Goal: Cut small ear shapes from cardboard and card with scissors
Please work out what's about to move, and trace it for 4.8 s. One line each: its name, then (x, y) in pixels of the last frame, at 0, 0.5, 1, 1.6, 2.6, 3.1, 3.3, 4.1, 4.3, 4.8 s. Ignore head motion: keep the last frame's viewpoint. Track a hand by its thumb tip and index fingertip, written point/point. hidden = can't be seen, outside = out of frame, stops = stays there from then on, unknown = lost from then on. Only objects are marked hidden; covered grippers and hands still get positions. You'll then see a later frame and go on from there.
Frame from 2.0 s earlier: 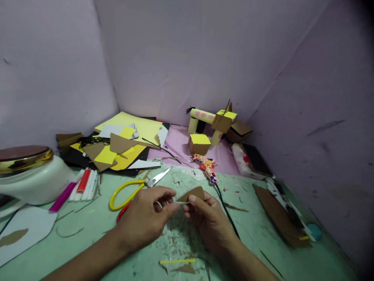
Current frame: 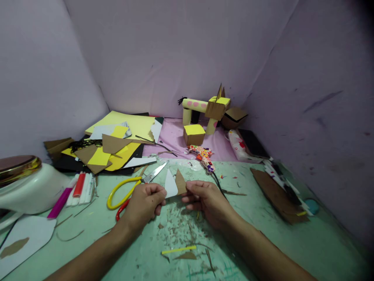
white and brown card ear shape: (170, 185) (162, 175) (175, 186) (173, 186) (179, 193) (184, 201) stops
left hand: (169, 192)/(165, 201) (163, 181)/(158, 188) (172, 191)/(167, 201) (174, 192)/(169, 197) (178, 201)/(172, 207) (184, 206)/(177, 211) (183, 208)/(177, 212) (186, 206)/(178, 217) (185, 206)/(177, 216) (182, 202)/(177, 210)
right hand: (186, 185)/(184, 187) (186, 186)/(184, 187) (181, 187)/(179, 192) (180, 191)/(176, 192) (180, 191)/(182, 189) (182, 193)/(185, 195) stops

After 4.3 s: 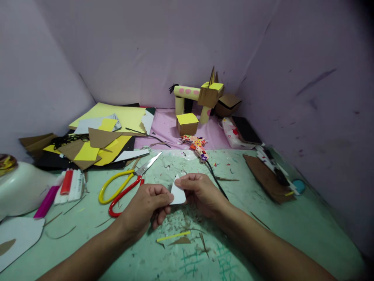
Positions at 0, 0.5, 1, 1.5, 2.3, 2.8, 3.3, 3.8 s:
white and brown card ear shape: (178, 193) (177, 192) (171, 188) (169, 185) hidden hidden (174, 176) (173, 183)
blue and brown cardboard ear shape: hidden hidden hidden (172, 190) (169, 193) (168, 193) (167, 197) (165, 202)
left hand: (177, 195)/(169, 206) (174, 191)/(169, 200) (168, 189)/(161, 196) (161, 181)/(164, 193) (170, 189)/(165, 192) (168, 185)/(166, 186) (167, 191)/(169, 182) (163, 186)/(164, 190)
right hand: (174, 181)/(178, 185) (176, 181)/(177, 185) (183, 174)/(178, 172) (175, 193)/(173, 192) (167, 199)/(171, 195) (170, 184)/(171, 193) (178, 170)/(180, 179) (168, 187)/(173, 190)

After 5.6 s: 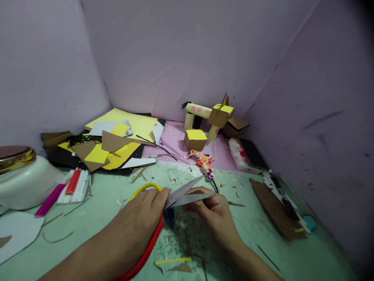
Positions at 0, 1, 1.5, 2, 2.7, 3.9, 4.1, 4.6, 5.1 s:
scissors with red and yellow handles: (165, 205) (165, 206) (165, 207) (163, 208) (148, 186) (134, 178) stops
white and brown card ear shape: (196, 193) (197, 193) (197, 192) (196, 195) (191, 189) (163, 188) (160, 182) (161, 184) (177, 204)
blue and brown cardboard ear shape: (170, 217) (170, 217) (170, 217) (170, 217) (170, 217) (168, 211) (166, 212) (180, 197) (185, 204)
right hand: (188, 199)/(185, 204) (188, 198)/(187, 206) (189, 198)/(187, 205) (188, 197)/(186, 205) (188, 191)/(182, 192) (165, 224)/(174, 205) (169, 220)/(173, 215) (183, 203)/(184, 199) (182, 207)/(180, 194)

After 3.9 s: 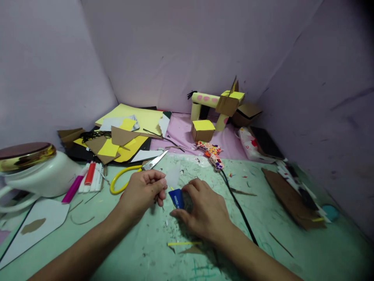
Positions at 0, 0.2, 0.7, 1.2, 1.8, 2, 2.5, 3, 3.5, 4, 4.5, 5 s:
white and brown card ear shape: (172, 178) (169, 172) (170, 174) (186, 192) (178, 179) (181, 180) (182, 190) hidden hidden hidden hidden (185, 198)
blue and brown cardboard ear shape: (177, 199) (175, 200) (188, 185) (193, 191) (198, 181) (190, 188) (188, 189) (188, 191) (186, 191) (186, 191) (190, 198) (192, 198)
left hand: (170, 181)/(167, 181) (167, 177)/(163, 176) (167, 177)/(164, 180) (187, 193)/(180, 198) (176, 183)/(174, 187) (180, 188)/(177, 192) (185, 194)/(182, 199) (188, 198)/(183, 208) (186, 196)/(177, 205) (186, 197)/(178, 205) (187, 204)/(182, 213) (189, 211)/(190, 211)
right hand: (175, 211)/(183, 195) (179, 208)/(182, 203) (192, 192)/(192, 188) (191, 195)/(188, 184) (197, 181)/(198, 178) (192, 188)/(194, 182) (187, 189)/(191, 190) (187, 189)/(193, 193) (188, 189)/(190, 193) (188, 190)/(190, 193) (191, 188)/(190, 193) (193, 185)/(193, 190)

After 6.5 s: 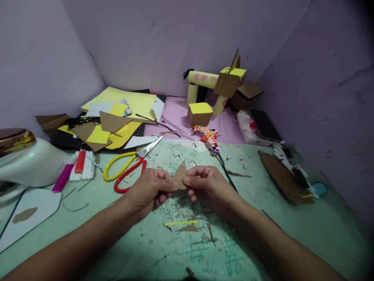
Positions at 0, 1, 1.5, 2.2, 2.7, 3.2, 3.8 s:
white and brown card ear shape: (182, 163) (181, 178) (180, 186) (179, 177) (176, 165) (174, 163) (173, 161)
blue and brown cardboard ear shape: (181, 176) (185, 189) (186, 188) (186, 174) (188, 168) (190, 164) (188, 164)
left hand: (181, 186)/(171, 189) (182, 197)/(173, 202) (183, 197)/(174, 200) (183, 191)/(183, 189) (173, 172)/(168, 181) (169, 167)/(166, 180) (169, 165)/(163, 177)
right hand: (180, 181)/(186, 179) (183, 178)/(186, 178) (186, 171)/(187, 175) (185, 169)/(190, 177) (189, 163)/(194, 175) (191, 160)/(189, 154) (187, 166)/(182, 159)

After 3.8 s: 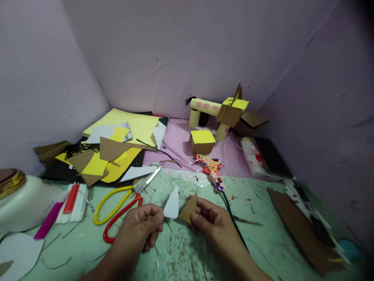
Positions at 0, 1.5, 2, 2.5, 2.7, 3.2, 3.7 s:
white and brown card ear shape: (172, 205) (174, 204) (185, 236) (183, 225) (184, 226) (178, 213) (173, 206)
blue and brown cardboard ear shape: (189, 211) (217, 215) (223, 224) (206, 210) (209, 212) (204, 219) (170, 239)
left hand: (167, 211)/(161, 225) (160, 211)/(164, 214) (155, 247)/(166, 246) (166, 234)/(172, 234) (164, 234)/(172, 237) (172, 220)/(165, 225) (165, 213)/(160, 216)
right hand: (188, 215)/(182, 202) (215, 211)/(216, 215) (216, 216)/(223, 221) (217, 230)/(205, 211) (212, 235)/(206, 217) (204, 211)/(191, 202) (191, 211)/(192, 204)

